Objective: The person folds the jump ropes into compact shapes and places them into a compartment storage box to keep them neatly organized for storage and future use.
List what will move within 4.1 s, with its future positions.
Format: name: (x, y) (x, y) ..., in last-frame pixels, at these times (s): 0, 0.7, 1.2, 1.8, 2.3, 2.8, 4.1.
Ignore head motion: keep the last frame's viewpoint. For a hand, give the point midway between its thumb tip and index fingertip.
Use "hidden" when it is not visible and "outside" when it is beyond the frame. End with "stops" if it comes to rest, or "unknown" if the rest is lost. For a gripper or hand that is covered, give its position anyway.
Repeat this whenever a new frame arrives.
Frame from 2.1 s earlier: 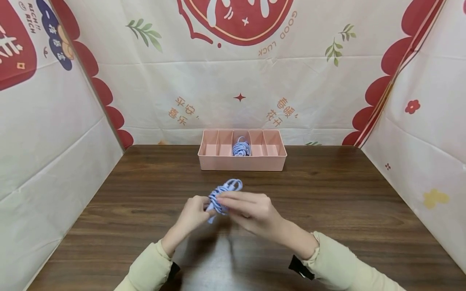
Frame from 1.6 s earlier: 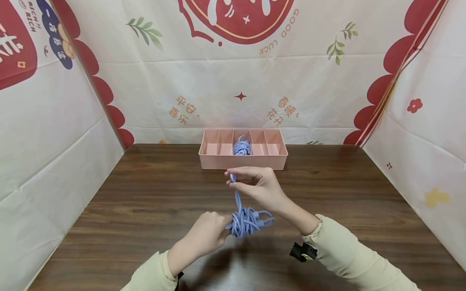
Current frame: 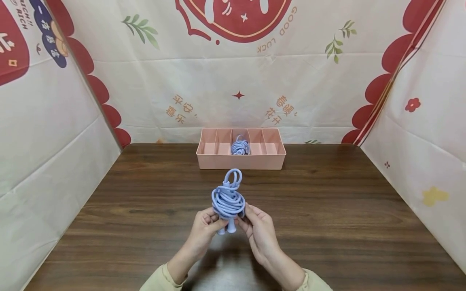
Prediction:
light blue jump rope: (229, 202) (213, 197) (222, 200) (225, 203) (224, 208) (225, 212) (226, 208)
left hand: (238, 216) (226, 211) (231, 215) (234, 219) (232, 222) (232, 226) (236, 223)
right hand: (249, 205) (260, 197) (258, 183) (244, 186) (241, 201) (239, 208) (245, 198)

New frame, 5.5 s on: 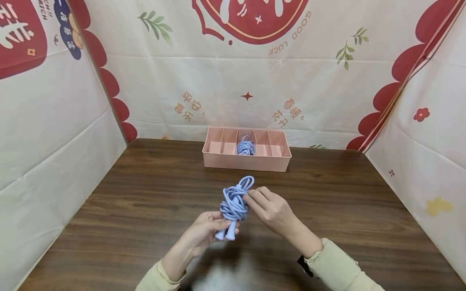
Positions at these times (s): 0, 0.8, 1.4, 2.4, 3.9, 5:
light blue jump rope: (234, 205) (232, 201) (234, 191) (253, 153) (267, 144) (266, 142)
left hand: (242, 221) (238, 216) (243, 205) (263, 166) (267, 137) (276, 146)
right hand: (254, 196) (251, 204) (261, 192) (283, 196) (294, 208) (292, 213)

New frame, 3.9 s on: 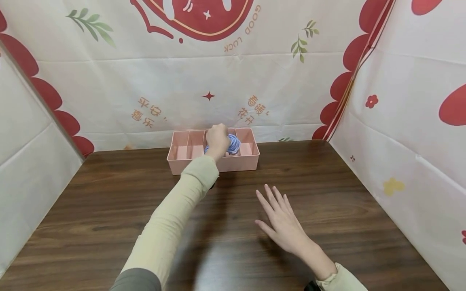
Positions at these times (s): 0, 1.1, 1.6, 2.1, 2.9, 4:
left hand: (231, 137) (243, 145) (248, 148) (248, 154) (246, 155) unknown
right hand: (262, 206) (261, 212) (259, 212) (257, 214) (254, 218) unknown

